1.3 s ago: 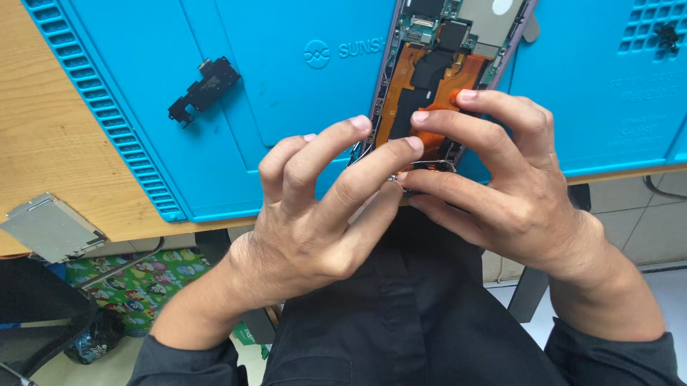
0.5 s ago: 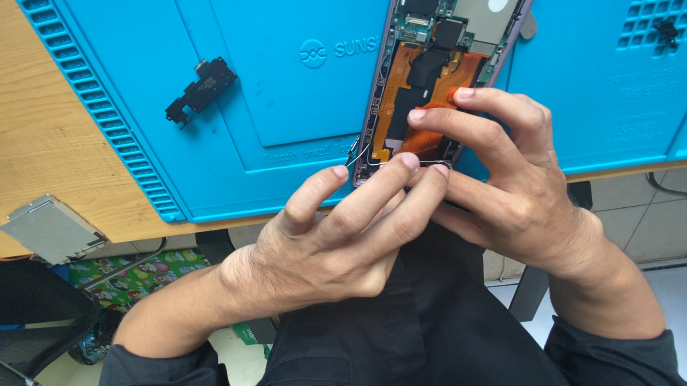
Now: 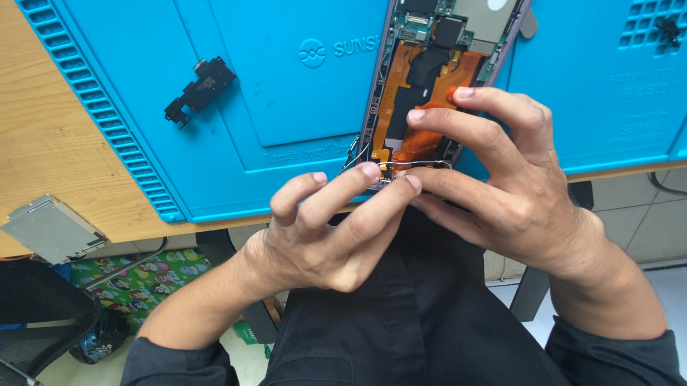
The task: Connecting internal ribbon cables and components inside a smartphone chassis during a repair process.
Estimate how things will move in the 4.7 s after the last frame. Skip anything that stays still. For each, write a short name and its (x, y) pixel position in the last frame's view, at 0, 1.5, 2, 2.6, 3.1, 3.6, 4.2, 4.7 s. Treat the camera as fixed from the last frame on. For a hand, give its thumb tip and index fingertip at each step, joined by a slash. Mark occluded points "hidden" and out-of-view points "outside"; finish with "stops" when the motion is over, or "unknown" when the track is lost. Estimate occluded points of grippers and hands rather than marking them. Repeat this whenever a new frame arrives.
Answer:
opened purple smartphone chassis: (439, 71) (430, 68) (424, 68) (425, 66) (419, 69) (415, 70) (419, 72) (414, 69)
left hand: (390, 204)/(402, 199) (389, 181)/(380, 188) (388, 184)/(382, 189) (394, 184)/(385, 188) (397, 197)/(401, 190) (398, 198)/(400, 194) (389, 209)/(405, 204) (395, 205)/(408, 193)
right hand: (405, 187)/(412, 173) (414, 183)/(414, 190) (420, 188)/(417, 191) (422, 185)/(418, 186) (420, 184)/(414, 185) (420, 182)/(414, 185) (427, 185)/(420, 189) (416, 188)/(419, 181)

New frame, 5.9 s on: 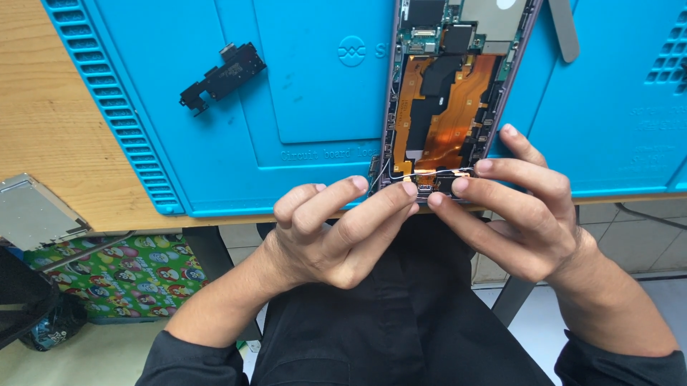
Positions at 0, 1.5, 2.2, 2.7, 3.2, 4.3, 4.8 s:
opened purple smartphone chassis: (453, 78) (479, 93) (479, 93) (477, 82) (464, 80) (439, 83) (439, 81)
small green circuit board: (374, 172) (374, 172) (374, 172) (374, 172) (374, 172) (370, 198) (369, 203)
left hand: (415, 206)/(411, 194) (425, 197)/(426, 192) (425, 196)/(426, 193) (326, 184)/(326, 195) (315, 175)/(331, 176) (358, 171)/(351, 197) (360, 174)/(353, 189)
right hand: (437, 195)/(436, 199) (437, 215)/(440, 194) (433, 211)/(442, 187) (430, 199)/(428, 192) (437, 191)/(424, 193) (431, 202)/(432, 200) (435, 200)/(431, 199)

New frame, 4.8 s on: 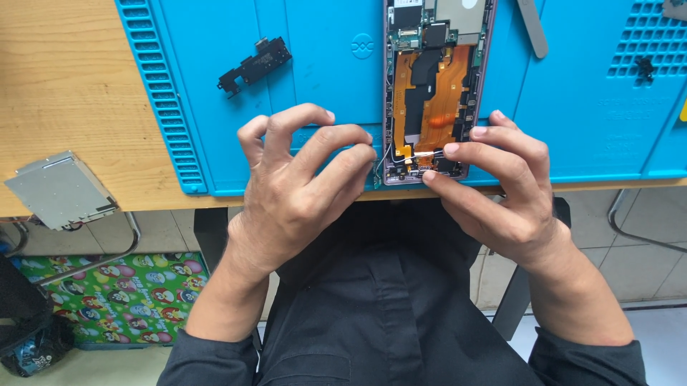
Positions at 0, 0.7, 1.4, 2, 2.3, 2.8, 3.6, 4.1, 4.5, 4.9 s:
small green circuit board: (377, 169) (397, 159) (396, 165) (385, 175) (390, 174) (403, 171) (412, 168) (416, 167) (414, 167) (408, 170)
left hand: (368, 144)/(363, 156) (371, 156)/(367, 149) (366, 155)/(371, 147) (360, 148)/(361, 137) (370, 164)/(364, 174) (378, 178)/(378, 184) (385, 179)/(387, 182) (390, 176)/(390, 179) (386, 176)/(389, 176) (375, 174)/(381, 167)
right hand: (433, 178)/(430, 173) (430, 175)/(430, 169) (432, 175)/(433, 167) (440, 178)/(447, 155) (488, 167)/(498, 145) (434, 187)/(434, 182) (431, 176)/(430, 178) (432, 180)/(431, 176) (431, 178)/(433, 171) (431, 179)/(435, 169)

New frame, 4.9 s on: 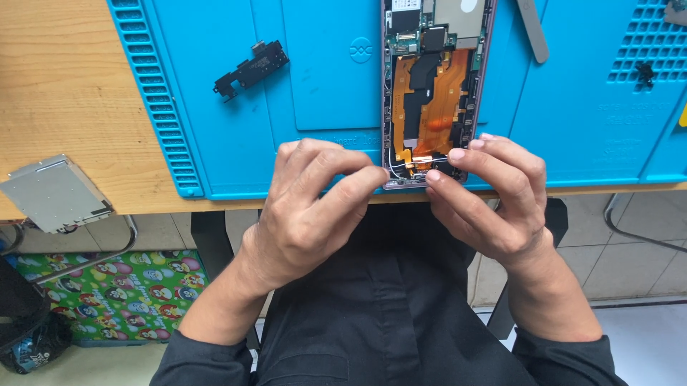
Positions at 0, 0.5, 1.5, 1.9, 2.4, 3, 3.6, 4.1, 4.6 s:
left hand: (372, 179)/(379, 172) (376, 180)/(371, 180) (380, 193)/(374, 182) (384, 181)/(378, 172) (386, 172)/(398, 163) (384, 180)/(383, 165) (375, 178)/(372, 160) (385, 182)/(382, 163) (390, 181)/(385, 164)
right hand: (428, 182)/(433, 173) (427, 178)/(428, 173) (395, 158)/(394, 154) (390, 163)/(389, 155) (430, 188)/(428, 184) (430, 194)/(426, 183) (429, 193)/(426, 184) (428, 192)/(426, 185) (438, 198)/(440, 183)

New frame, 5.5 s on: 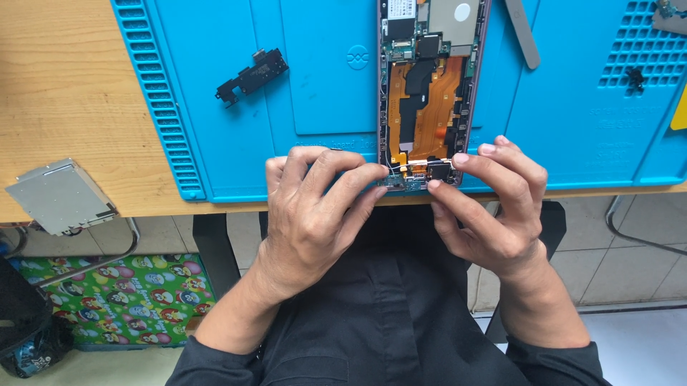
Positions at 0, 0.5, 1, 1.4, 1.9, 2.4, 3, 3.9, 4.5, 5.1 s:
small green circuit board: (405, 183) (400, 180) (384, 171) (387, 169) (383, 188) (390, 188) (398, 188) (397, 180) (402, 179) (411, 175)
left hand: (385, 182)/(380, 168) (375, 180)/(370, 163) (369, 167)/(365, 163) (368, 162)/(364, 160) (369, 180)/(374, 169) (387, 183)/(394, 169) (385, 182)/(388, 175) (380, 207)/(385, 199) (382, 207)/(387, 200) (389, 203)/(393, 200)
right hand: (433, 198)/(433, 185) (426, 202)/(432, 186) (423, 199)/(432, 168) (422, 196)/(431, 161) (425, 201)/(429, 180) (420, 196)/(414, 191) (417, 168)/(424, 170) (414, 176)/(419, 172) (437, 184)/(443, 166) (425, 189)/(432, 180)

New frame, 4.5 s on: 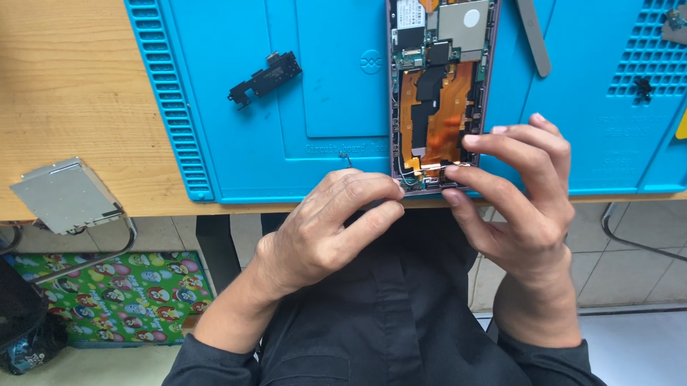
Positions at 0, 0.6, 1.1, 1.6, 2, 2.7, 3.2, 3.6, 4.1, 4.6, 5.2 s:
opened purple smartphone chassis: (439, 81) (442, 81) (444, 82) (444, 82) (444, 81) (444, 81) (442, 81) (442, 79) (450, 94) (471, 91) (480, 100)
small green circuit board: (413, 183) (420, 179) (423, 177) (423, 175) (423, 175) (424, 175) (426, 173) (424, 174) (445, 159) stops
black loudspeaker module: (264, 78) (264, 78) (264, 78) (264, 78) (264, 78) (264, 78) (264, 78) (264, 78) (264, 78) (274, 88) (251, 67)
left hand: (393, 211)/(398, 204) (400, 207)/(403, 204) (393, 202)/(407, 196) (392, 187)/(401, 188) (393, 183)/(400, 175) (406, 166)/(403, 172) (408, 166)/(402, 174) (406, 175)/(402, 174) (274, 127)/(260, 96) (279, 101)/(265, 57) (308, 118)/(287, 68)
right hand: (446, 189)/(453, 171) (433, 193)/(441, 185) (432, 183)/(433, 181) (428, 183)/(425, 183) (428, 182)/(425, 181) (434, 186)/(436, 189) (438, 184)/(433, 175) (438, 191)/(447, 183) (395, 215)/(477, 148) (446, 171)/(528, 130) (472, 160)/(563, 113)

